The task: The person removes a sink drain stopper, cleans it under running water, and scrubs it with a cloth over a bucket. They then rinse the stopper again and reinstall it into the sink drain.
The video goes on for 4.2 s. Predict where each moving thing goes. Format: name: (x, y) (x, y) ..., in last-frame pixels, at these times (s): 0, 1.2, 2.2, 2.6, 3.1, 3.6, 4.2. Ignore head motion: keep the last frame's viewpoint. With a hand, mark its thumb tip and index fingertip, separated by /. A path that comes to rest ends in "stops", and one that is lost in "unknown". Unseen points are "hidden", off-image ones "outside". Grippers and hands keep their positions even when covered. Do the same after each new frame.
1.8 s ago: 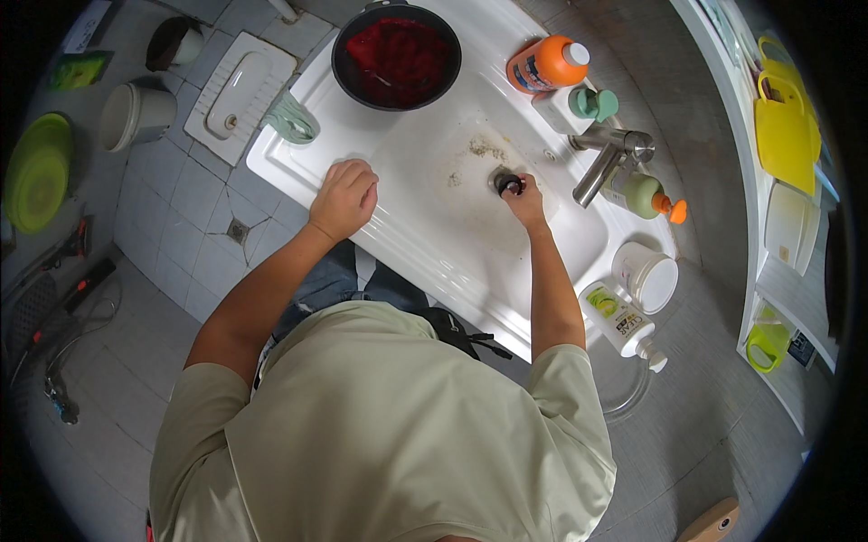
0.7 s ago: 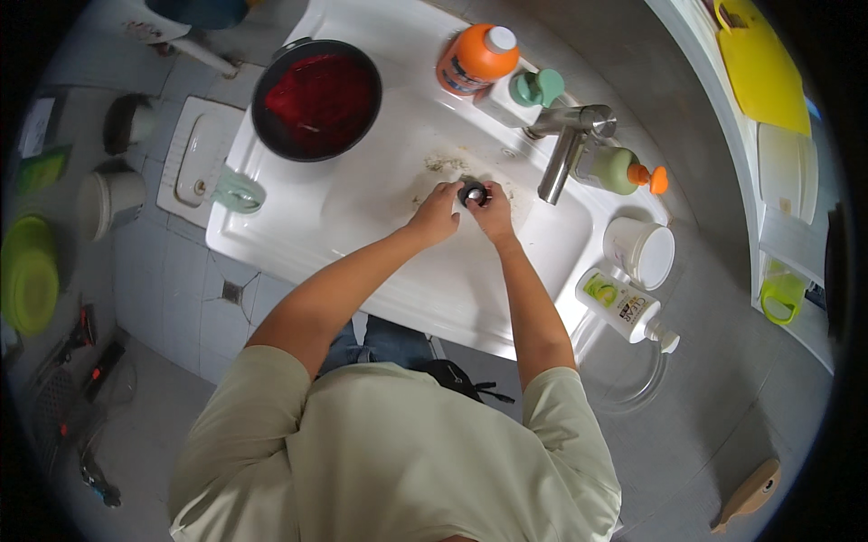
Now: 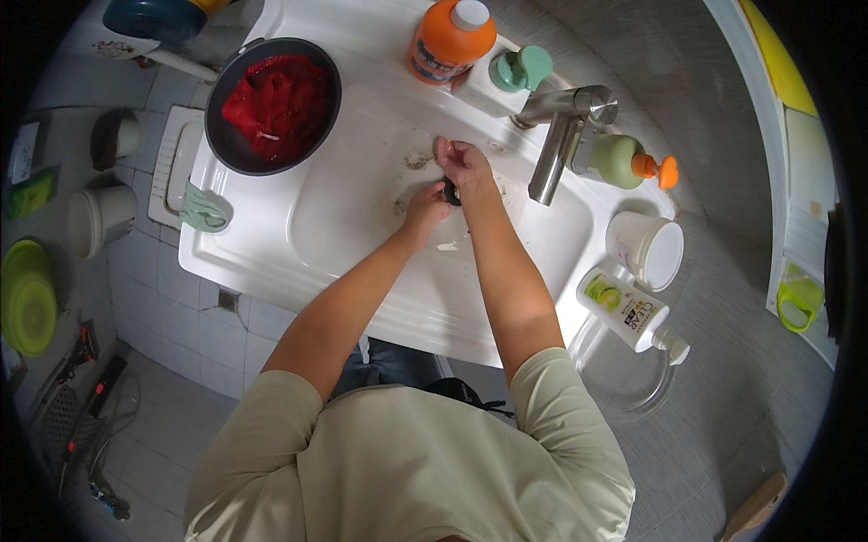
left hand: (447, 206)/(451, 188) (425, 201)/(431, 192) (383, 215)/(387, 204) (329, 245)/(337, 238) (317, 260)/(325, 256) stops
right hand: (450, 141)/(450, 138) (453, 197)/(463, 182) (495, 218)/(496, 212) (464, 214)/(462, 203) (409, 204)/(404, 179) (434, 187)/(433, 160) (449, 201)/(451, 178)

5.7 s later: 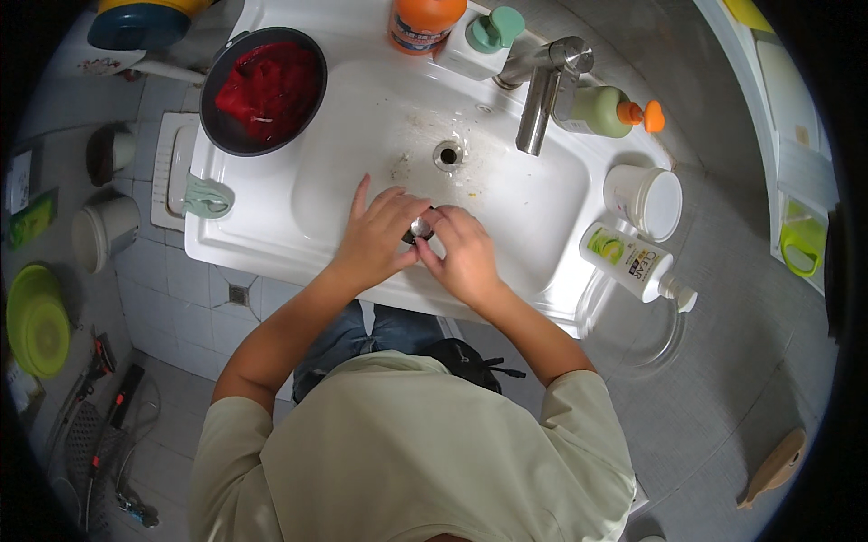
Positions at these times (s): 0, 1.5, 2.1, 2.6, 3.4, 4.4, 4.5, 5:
black and chrome drain stopper: (419, 226) (322, 226) (322, 224) (321, 223) stops
left hand: (413, 241)/(421, 203) (331, 241)/(314, 215) unknown
right hand: (432, 239)/(433, 214) (510, 175)/(497, 163) (568, 135)/(549, 129) (449, 103)/(443, 107) (386, 109)/(374, 110) (424, 174)/(414, 152) (422, 165)/(414, 143) (379, 165)/(377, 133)

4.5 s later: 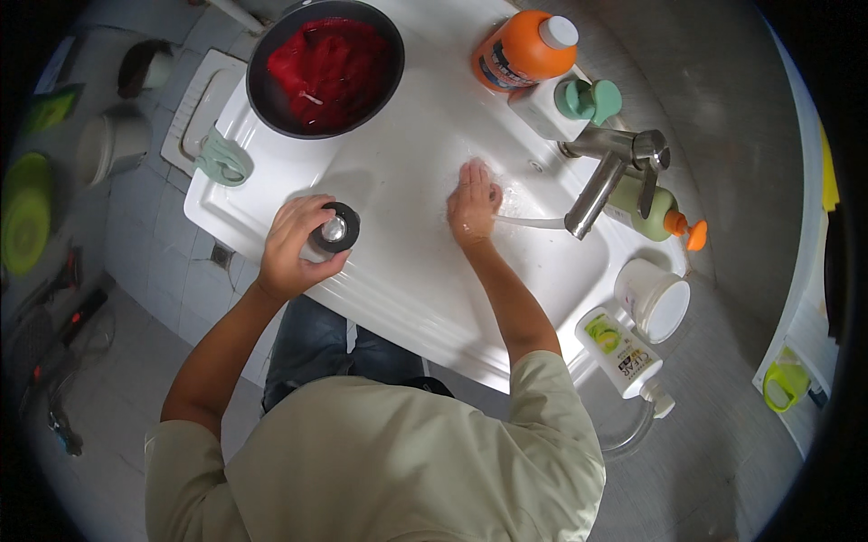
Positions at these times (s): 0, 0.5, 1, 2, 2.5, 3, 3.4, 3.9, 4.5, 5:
right hand: (450, 197)/(451, 173) (408, 183)/(419, 151) (459, 222)/(468, 197) (488, 281)/(479, 261) (464, 217)/(464, 191) (427, 232)/(411, 215) (498, 215)/(507, 197) (457, 201)/(456, 176) (453, 225)/(454, 200) (422, 187)/(415, 165)

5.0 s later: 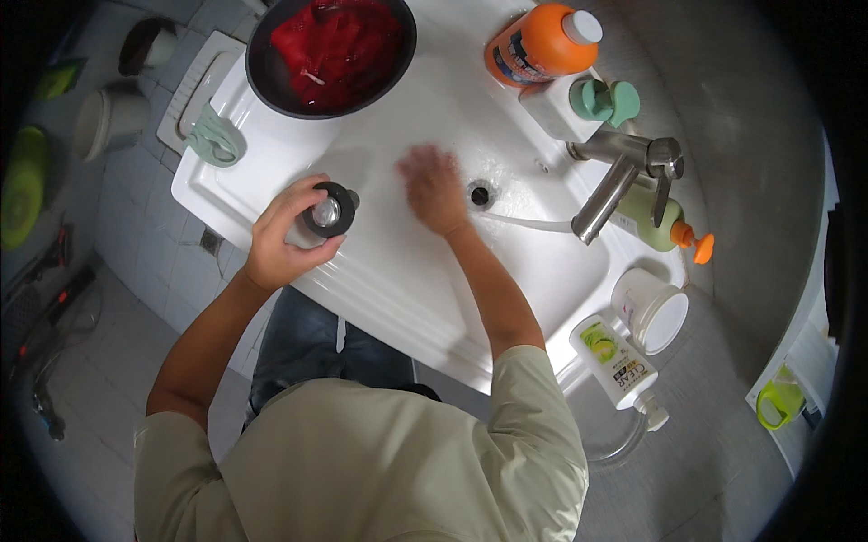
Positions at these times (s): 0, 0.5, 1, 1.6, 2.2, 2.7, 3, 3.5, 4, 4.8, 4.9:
black and chrome drain stopper: (328, 211) (326, 214) (328, 212) (336, 201) (653, 200) (691, 387) (639, 359) (638, 332) (716, 309) (697, 332) (693, 350)
cylindrical metal strainer basket: hidden hidden hidden (314, 222) (546, 325) (624, 403) (585, 353) (577, 310) (623, 383) (630, 414) (632, 423)
left hand: (333, 231)/(322, 190) (329, 236)/(322, 195) (331, 234)/(321, 194) (343, 223)/(334, 181) (612, 243)/(667, 157) (618, 393)/(748, 353) (584, 402)/(708, 342) (566, 390)/(666, 287) (742, 333)/(711, 258) (662, 452)/(759, 322) (649, 476)/(761, 338)
right hand: (421, 180)/(416, 157) (456, 204)/(463, 181) (463, 227)/(452, 209) (632, 250)/(656, 203) (603, 342)/(606, 313) (655, 444)/(714, 398) (623, 398)/(655, 354) (640, 374)/(665, 325) (624, 403)/(612, 334) (625, 420)/(622, 357) (628, 423)/(625, 362)

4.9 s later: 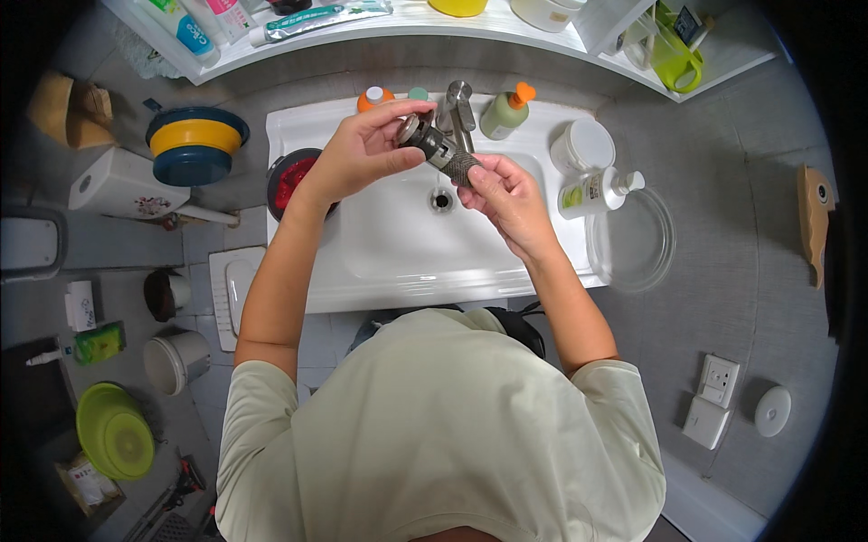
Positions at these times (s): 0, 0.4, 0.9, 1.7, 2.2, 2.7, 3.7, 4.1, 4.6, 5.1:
black and chrome drain stopper: (422, 135) (423, 133) (418, 148) (395, 154) (386, 173) (379, 190) (329, 126) (322, 132) (333, 134) (322, 144)
cylindrical metal strainer basket: (458, 165) (462, 164) (461, 174) (480, 159) (552, 132) (535, 175) (512, 201) (510, 201) (496, 189) (499, 207)
left hand: (420, 158)/(434, 107) (424, 157)/(433, 107) (407, 140)/(410, 115) (369, 131)/(415, 128) (366, 153)/(408, 160) (369, 193)/(374, 175) (335, 137)/(330, 112) (323, 143)/(318, 123) (337, 137)/(334, 126) (386, 251)/(397, 242)
right hand: (471, 169)/(462, 162) (470, 178)/(468, 160) (461, 196)/(472, 165) (494, 183)/(482, 154) (567, 153)/(538, 131) (533, 199)/(527, 168) (507, 223)/(514, 186) (504, 218)/(512, 178) (488, 211)/(495, 173) (498, 229)/(500, 201)

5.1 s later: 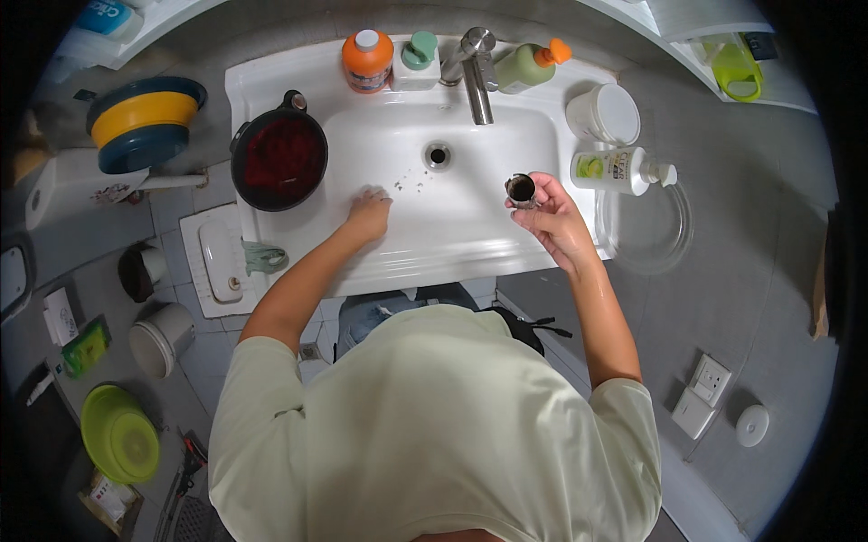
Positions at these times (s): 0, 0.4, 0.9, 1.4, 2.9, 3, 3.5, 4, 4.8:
cylindrical metal strainer basket: (521, 190) (517, 203) (516, 202) (468, 170) (194, 483) (190, 481) (131, 399) (108, 337) (125, 275)
left hand: (376, 214)/(387, 202) (455, 209)/(459, 171) (506, 217)/(515, 184) (469, 187)/(451, 138) (197, 490)/(184, 479) (189, 486)/(182, 479) (130, 401)/(128, 400) (104, 334)/(108, 336) (121, 279)/(130, 276)
right hand: (519, 215)/(522, 182) (511, 214)/(517, 180) (504, 211)/(511, 170) (537, 206)/(522, 189) (220, 419)/(207, 414) (205, 404)/(194, 400) (143, 336)/(141, 335) (116, 319)/(116, 318) (125, 276)/(122, 271)

